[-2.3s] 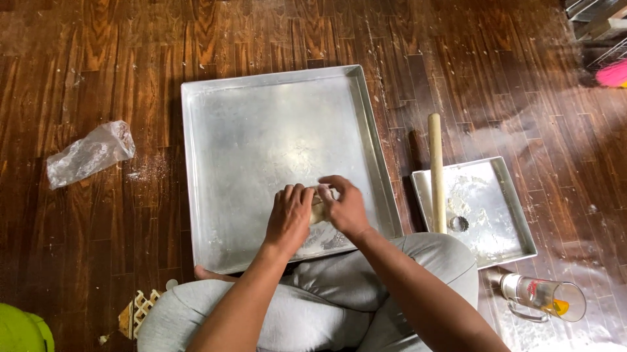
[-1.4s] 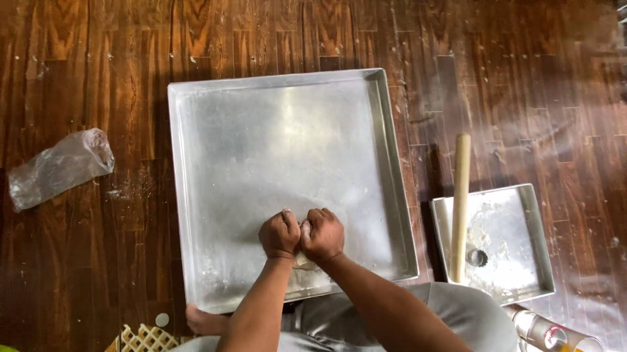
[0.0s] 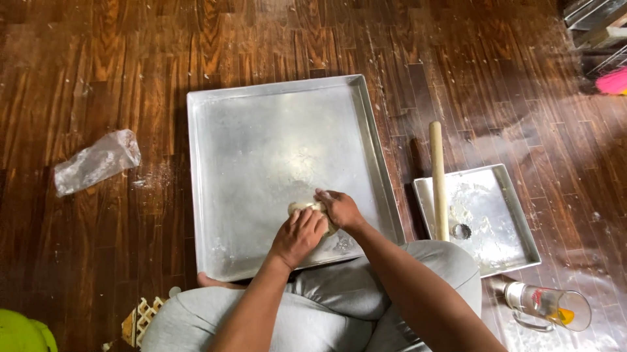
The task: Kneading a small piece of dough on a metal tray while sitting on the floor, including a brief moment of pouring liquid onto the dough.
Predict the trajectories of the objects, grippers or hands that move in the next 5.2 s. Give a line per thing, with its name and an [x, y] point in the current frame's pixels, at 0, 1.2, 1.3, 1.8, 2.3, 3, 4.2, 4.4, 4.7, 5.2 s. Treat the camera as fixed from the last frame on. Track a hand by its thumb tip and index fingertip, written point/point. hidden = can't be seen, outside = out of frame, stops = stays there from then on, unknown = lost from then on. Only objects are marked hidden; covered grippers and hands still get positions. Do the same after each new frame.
small lump of pale dough: [312, 216] [303, 237] [302, 235] [303, 223] [303, 216] [300, 220] [304, 221] [304, 228] [311, 237] [311, 237]
left hand: [319, 219]/[316, 226] [299, 205]/[295, 212] [298, 200]/[293, 208] [297, 186]/[290, 198] [290, 186]/[283, 206] [297, 206]/[294, 197] [296, 194]/[288, 207] [293, 205]/[286, 228] [304, 225]/[305, 227] [305, 216]/[301, 224]
right hand: [321, 190]/[316, 200] [306, 208]/[308, 218] [303, 204]/[310, 215] [302, 191]/[306, 203] [306, 207]/[314, 210] [303, 212]/[308, 207] [312, 206]/[317, 206] [313, 223]/[320, 227] [317, 225]/[323, 230] [310, 209]/[315, 220]

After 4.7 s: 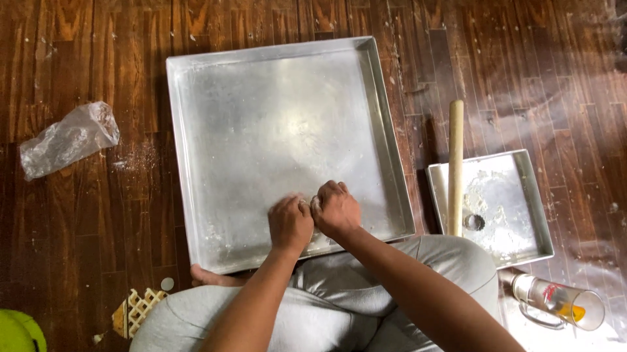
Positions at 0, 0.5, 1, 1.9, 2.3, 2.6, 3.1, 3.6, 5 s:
small lump of pale dough: [310, 213] [309, 213] [303, 201] [306, 191] [305, 188] [306, 195] [308, 208] [314, 210] [311, 219]
left hand: [303, 201]/[304, 203] [303, 192]/[299, 200] [289, 165]/[288, 179] [296, 208]/[291, 181] [295, 196]/[294, 178] [291, 192]/[292, 185] [304, 216]/[298, 198] [309, 193]/[306, 199] [295, 216]/[297, 201]
right hand: [315, 202]/[321, 206] [309, 185]/[313, 197] [303, 163]/[312, 175] [314, 210]/[318, 177] [314, 194]/[312, 175] [314, 193]/[313, 178] [334, 241]/[312, 198] [302, 192]/[305, 191] [311, 209]/[316, 205]

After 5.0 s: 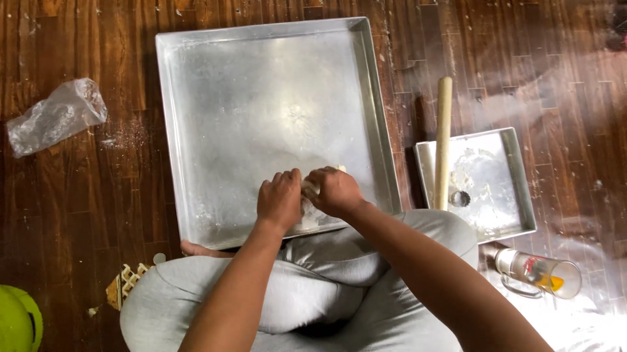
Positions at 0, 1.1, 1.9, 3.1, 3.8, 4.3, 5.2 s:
small lump of pale dough: [308, 199] [310, 204] [307, 190] [302, 184] [299, 147] [303, 181] [300, 186]
left hand: [293, 197]/[294, 182] [300, 187]/[293, 196] [313, 186]/[297, 174] [290, 190]/[286, 174] [300, 132]/[271, 88] [292, 156]/[297, 170] [288, 149]/[289, 153]
right hand: [308, 189]/[313, 186] [303, 189]/[312, 189] [311, 175]/[312, 161] [312, 189]/[313, 172] [302, 163]/[313, 144] [306, 165]/[312, 145] [310, 142]/[309, 167]

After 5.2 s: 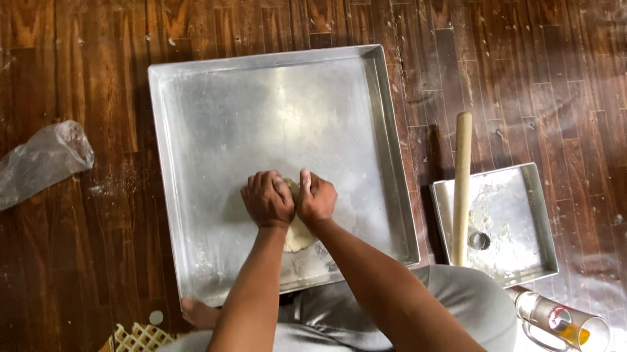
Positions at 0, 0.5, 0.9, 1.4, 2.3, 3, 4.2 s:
small lump of pale dough: [294, 219] [291, 213] [289, 218] [306, 219] [302, 223] [301, 217] [312, 219]
left hand: [279, 179]/[281, 181] [273, 181]/[283, 181] [269, 189]/[281, 192] [305, 201]/[297, 189] [290, 193]/[289, 202] [276, 174]/[281, 189] [303, 202]/[301, 209]
right hand: [305, 170]/[303, 194] [300, 199]/[301, 185] [289, 193]/[293, 192] [315, 211]/[309, 199] [305, 186]/[316, 199] [306, 193]/[302, 187] [316, 229]/[310, 213]

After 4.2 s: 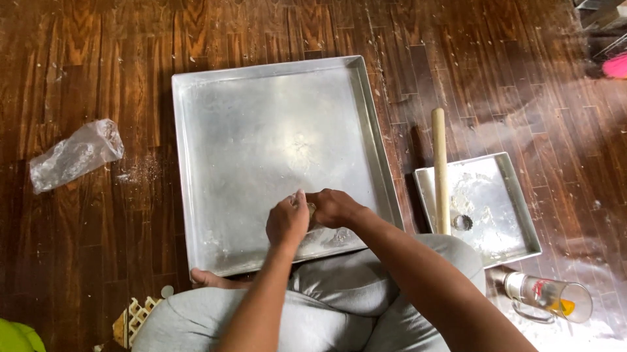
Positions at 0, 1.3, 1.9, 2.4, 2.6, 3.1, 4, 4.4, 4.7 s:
small lump of pale dough: [310, 212] [296, 211] [299, 213] [298, 212] [302, 224] [306, 220] [309, 235] stops
left hand: [300, 192]/[300, 204] [284, 174]/[285, 177] [294, 244]/[291, 181] [290, 232]/[287, 197] [298, 249]/[290, 211] [292, 202]/[292, 214] [307, 206]/[302, 215] [302, 200]/[298, 213] [300, 209]/[297, 217]
right hand: [313, 221]/[309, 209] [294, 171]/[299, 191] [305, 240]/[296, 188] [307, 229]/[300, 195] [306, 249]/[304, 222] [310, 206]/[309, 209] [312, 196]/[318, 211] [320, 183]/[312, 205] [318, 203]/[319, 211]

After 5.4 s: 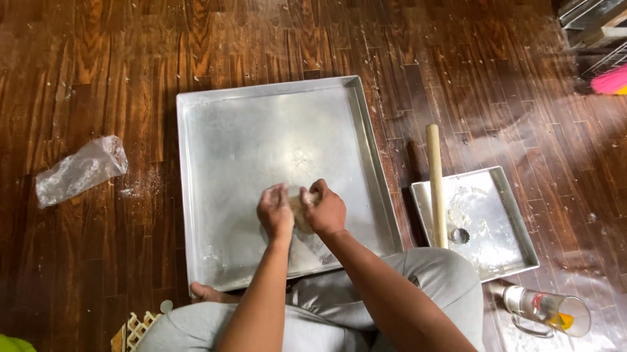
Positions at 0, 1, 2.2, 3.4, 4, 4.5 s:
small lump of pale dough: [299, 211] [297, 218] [289, 208] [302, 233] [306, 218] [308, 243]
left hand: [285, 188]/[284, 187] [255, 153]/[258, 167] [283, 222]/[278, 197] [276, 178]/[273, 147] [288, 186]/[288, 190] [297, 210]/[303, 225]
right hand: [302, 192]/[312, 194] [261, 216]/[273, 221] [304, 195]/[300, 193] [285, 209]/[301, 213] [299, 175]/[299, 184] [318, 234]/[311, 213]

